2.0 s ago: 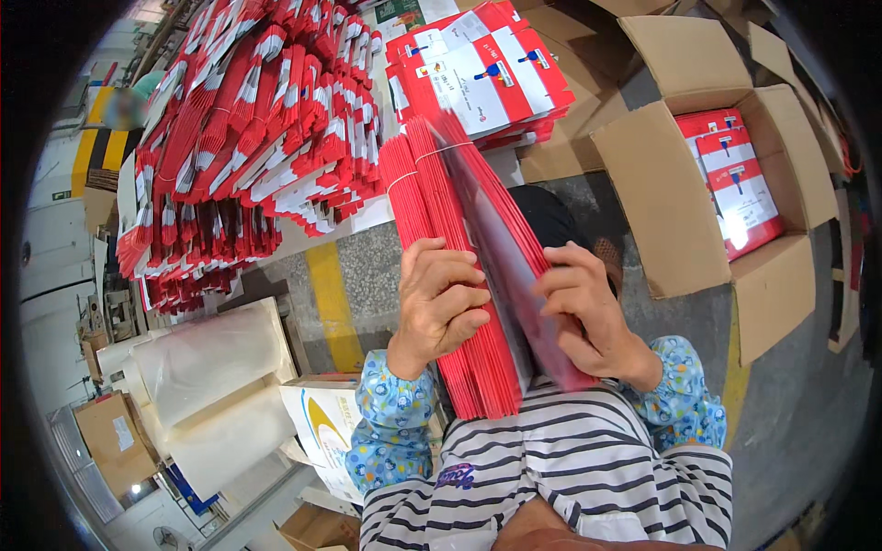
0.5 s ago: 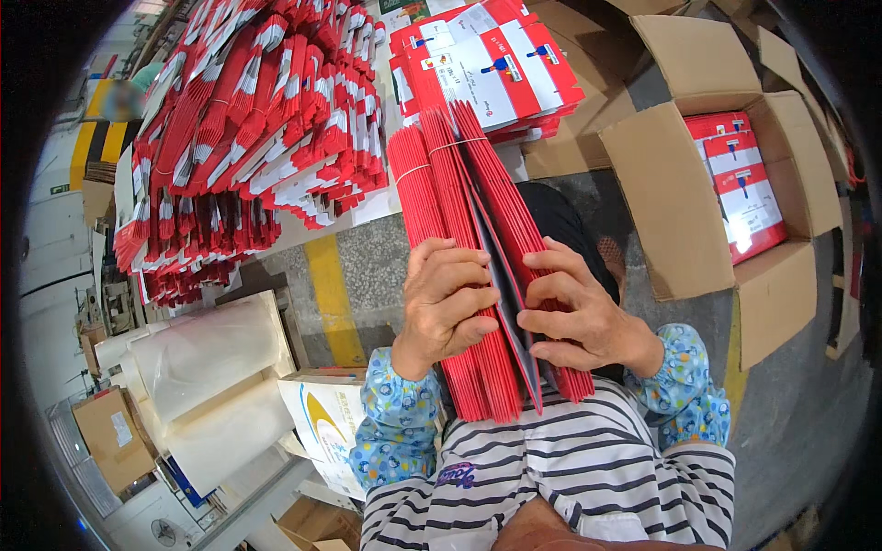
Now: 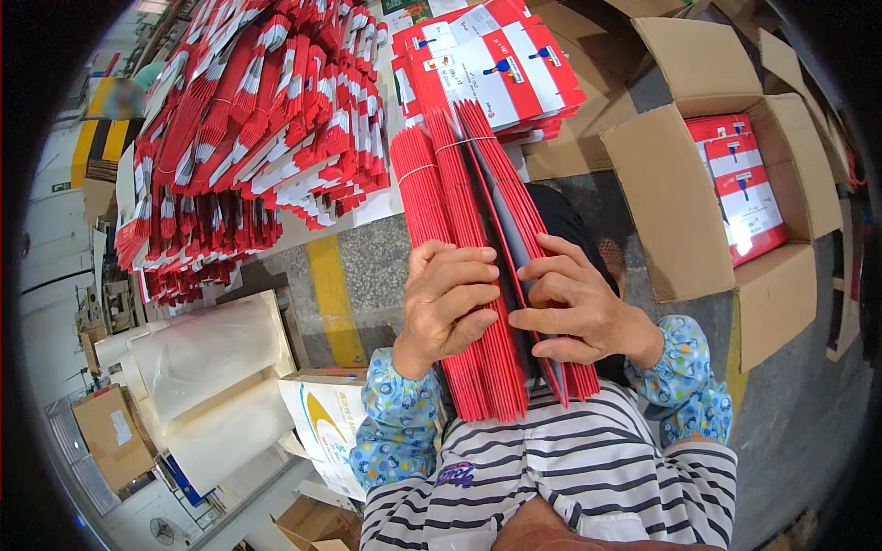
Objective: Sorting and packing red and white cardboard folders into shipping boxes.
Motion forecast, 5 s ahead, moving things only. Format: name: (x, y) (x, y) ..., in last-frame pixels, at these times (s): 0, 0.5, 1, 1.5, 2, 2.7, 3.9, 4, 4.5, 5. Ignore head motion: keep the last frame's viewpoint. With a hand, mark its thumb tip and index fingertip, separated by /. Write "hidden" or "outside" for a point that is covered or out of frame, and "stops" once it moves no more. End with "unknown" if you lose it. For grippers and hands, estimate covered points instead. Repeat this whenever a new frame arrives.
banded bundle of red and white folders: (510, 256) (509, 255) (509, 254) (508, 253) (514, 253) (519, 251) (528, 251) stops
left hand: (504, 319)/(493, 292) (508, 329)/(496, 294) (502, 311)/(485, 296) (499, 312)/(497, 286) (495, 307)/(482, 293) (499, 301)/(496, 283) (499, 302)/(501, 285) (502, 305)/(501, 287) stops
right hand: (530, 354)/(526, 324) (525, 356)/(519, 326) (533, 346)/(538, 315) (527, 357)/(506, 323) (545, 348)/(558, 311) (533, 356)/(516, 316) (529, 350)/(532, 310) (528, 350)/(537, 310) (542, 345)/(551, 304) (543, 345)/(534, 296)

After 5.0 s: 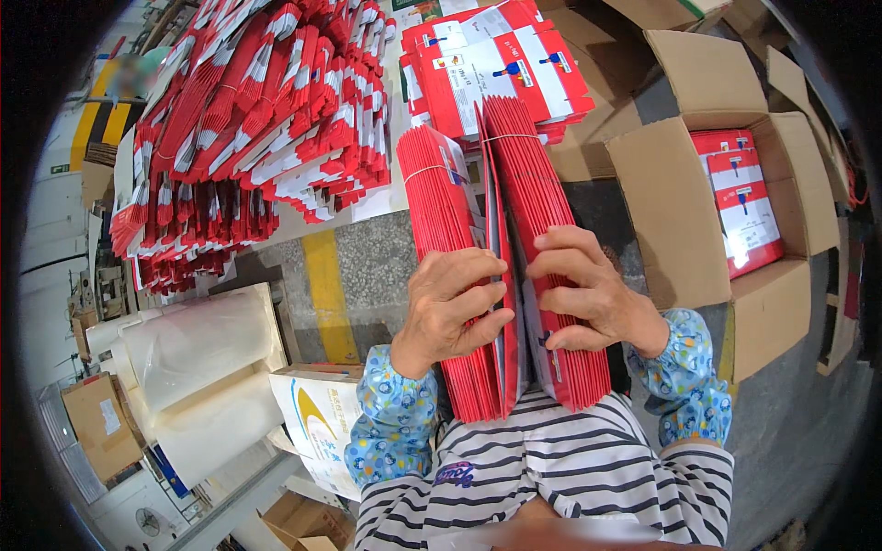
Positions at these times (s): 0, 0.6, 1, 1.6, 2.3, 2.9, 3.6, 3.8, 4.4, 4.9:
banded bundle of red and white folders: (448, 269) (451, 267) (455, 273) (459, 269) (454, 272) (462, 269) (463, 270) (463, 270) (469, 268) (471, 268)
left hand: (509, 314)/(498, 294) (501, 292)/(511, 266) (480, 279)/(452, 218) (477, 275)/(449, 213) (474, 276)/(419, 212) (489, 275)/(429, 207) (481, 272)/(431, 208) unknown
right hand: (545, 350)/(537, 302) (540, 355)/(541, 310) (528, 364)/(518, 311) (512, 372)/(501, 319) (523, 361)/(524, 309) (519, 372)/(493, 315) (523, 374)/(483, 310) (520, 372)/(488, 312) (526, 366)/(515, 305) (516, 366)/(490, 306)

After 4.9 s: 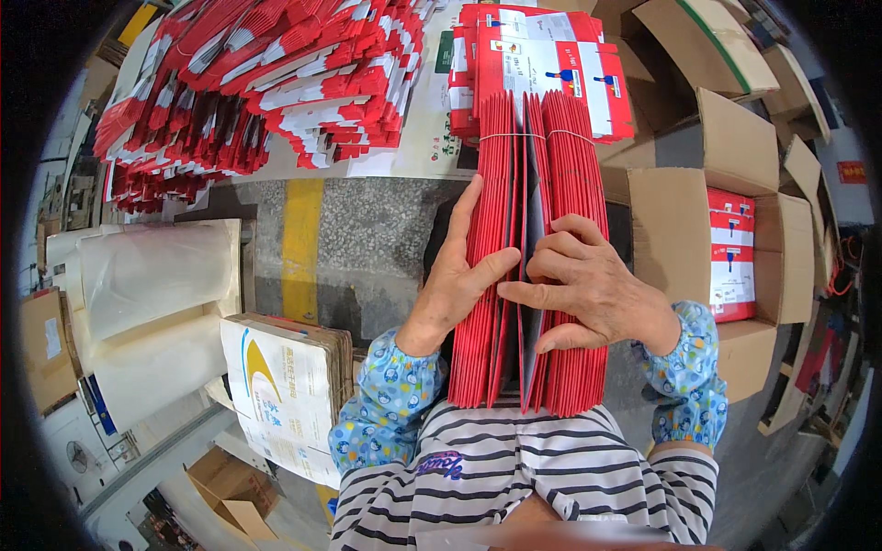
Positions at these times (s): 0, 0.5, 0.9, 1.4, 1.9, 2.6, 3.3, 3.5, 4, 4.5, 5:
banded bundle of red and white folders: (506, 248) (503, 248) (508, 247) (504, 247) (514, 248) (509, 248) (520, 248) (534, 249) (542, 247) (541, 247) (531, 246)
banded bundle of red and white folders: (577, 251) (578, 250) (578, 251) (579, 250) (584, 251) (585, 248) (588, 254) (601, 260) stops
left hand: (516, 253)/(477, 177) (504, 250)/(469, 178) (511, 248)/(479, 180) (500, 251)/(471, 180) (515, 259)/(485, 179) (498, 253)/(476, 182) (517, 256)/(525, 206) (525, 257)/(534, 207) (532, 255)/(543, 207) (525, 253)/(538, 211) (520, 247)/(511, 179)
right hand: (533, 357)/(517, 292) (538, 351)/(546, 292) (529, 357)/(510, 290) (537, 354)/(545, 293) (530, 349)/(510, 287) (546, 349)/(549, 287) (538, 226)/(550, 205) (543, 155)/(556, 139) (552, 151)/(555, 136) (553, 159)/(549, 149) (548, 195)/(551, 179)

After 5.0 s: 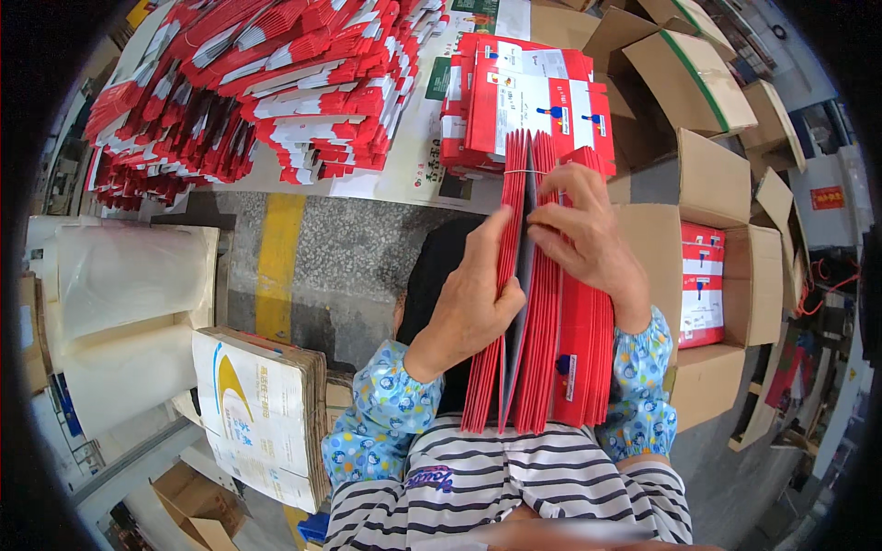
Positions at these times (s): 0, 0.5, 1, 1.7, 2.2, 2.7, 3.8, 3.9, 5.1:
left hand: (511, 279)/(508, 214) (511, 287)/(496, 220) (505, 285)/(494, 226) (501, 281)/(492, 224) (512, 297)/(498, 226) stops
right hand: (540, 231)/(544, 216) (526, 294)/(535, 284) (527, 313)/(522, 295) (519, 313)/(515, 290) (515, 313)/(516, 285) (520, 315)/(527, 296) (519, 302)/(517, 282) stops

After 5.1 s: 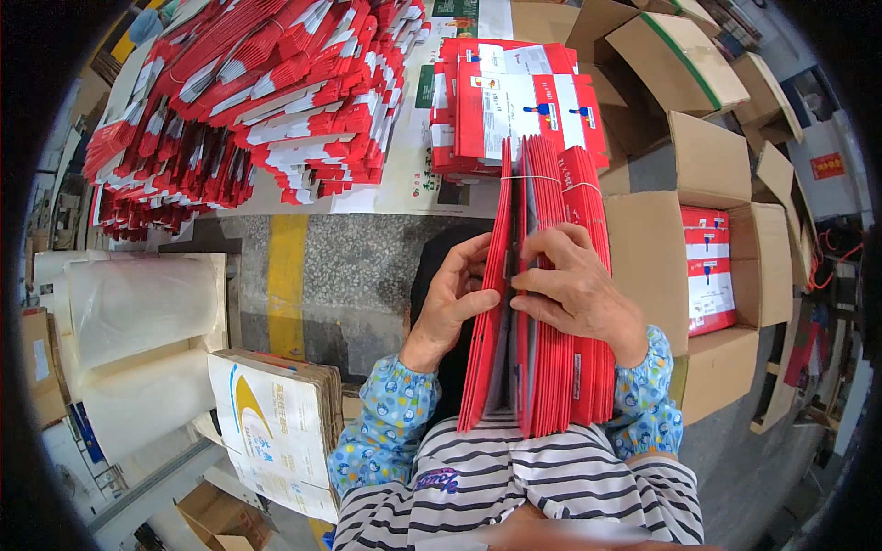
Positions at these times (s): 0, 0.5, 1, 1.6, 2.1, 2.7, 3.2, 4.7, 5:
banded bundle of red and white folders: (528, 282) (534, 283) (528, 282) (537, 283) (536, 282) (520, 286) (440, 301) (498, 283) (486, 278)
banded bundle of red and white folders: (591, 282) (593, 283) (592, 282) (593, 283) (594, 281) (587, 291) (560, 299) (542, 369) (536, 360)
left hand: (498, 295)/(491, 236) (507, 296)/(498, 237) (485, 293)/(482, 237) (505, 297)/(497, 238) (483, 286)/(482, 241) (559, 307)/(547, 278) (424, 297)/(384, 239) (404, 281)/(411, 270) (407, 282)/(412, 274)
right hand: (521, 308)/(515, 284) (517, 301)/(508, 278) (525, 298)/(529, 279) (520, 300)/(519, 280) (525, 293)/(524, 277) (572, 238)/(582, 231) (565, 297)/(584, 271) (591, 262)/(594, 258) (600, 252)/(601, 233)

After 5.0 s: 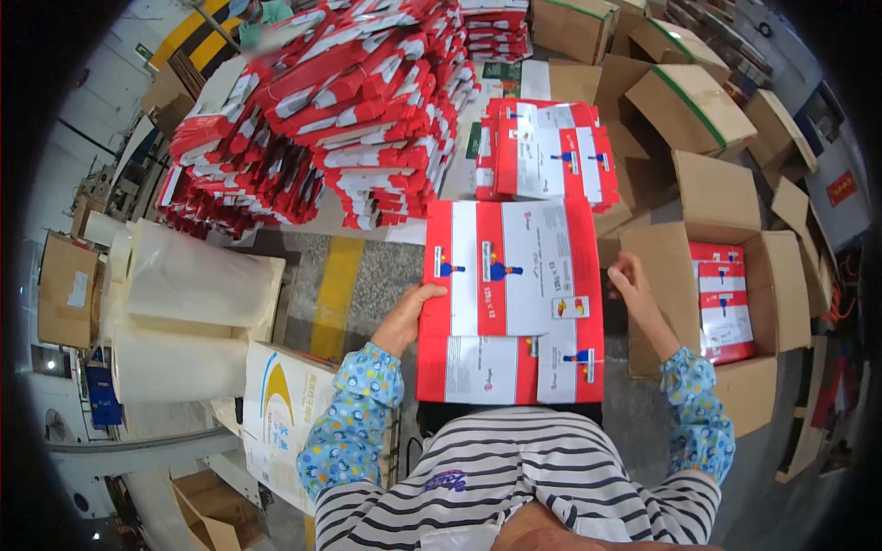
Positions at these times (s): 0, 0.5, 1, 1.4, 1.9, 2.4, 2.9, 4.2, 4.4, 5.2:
banded bundle of red and white folders: (511, 292) (526, 242) (539, 271) (537, 269) (490, 242) (716, 209) (731, 211) hidden hidden hidden
banded bundle of red and white folders: (551, 369) (565, 346) (556, 247) (554, 251) hidden hidden hidden (528, 315) (530, 311) (751, 284)
left hand: (444, 286)/(450, 285) (449, 254)/(435, 232) (452, 308)/(449, 278) (446, 304)/(438, 270) (392, 267)/(392, 238) (616, 166)/(613, 164) (643, 174)/(631, 150) (454, 293)/(452, 285) (454, 296)/(455, 288) (721, 269)/(718, 261)
right hand: (610, 274)/(613, 260) (618, 238)/(621, 216) (632, 303)/(634, 280) (650, 309)/(651, 272) (601, 293)/(635, 238) (784, 265)/(790, 244) (780, 287)/(790, 270) (604, 302)/(606, 302) (592, 295)/(592, 301) (801, 283)/(797, 279)

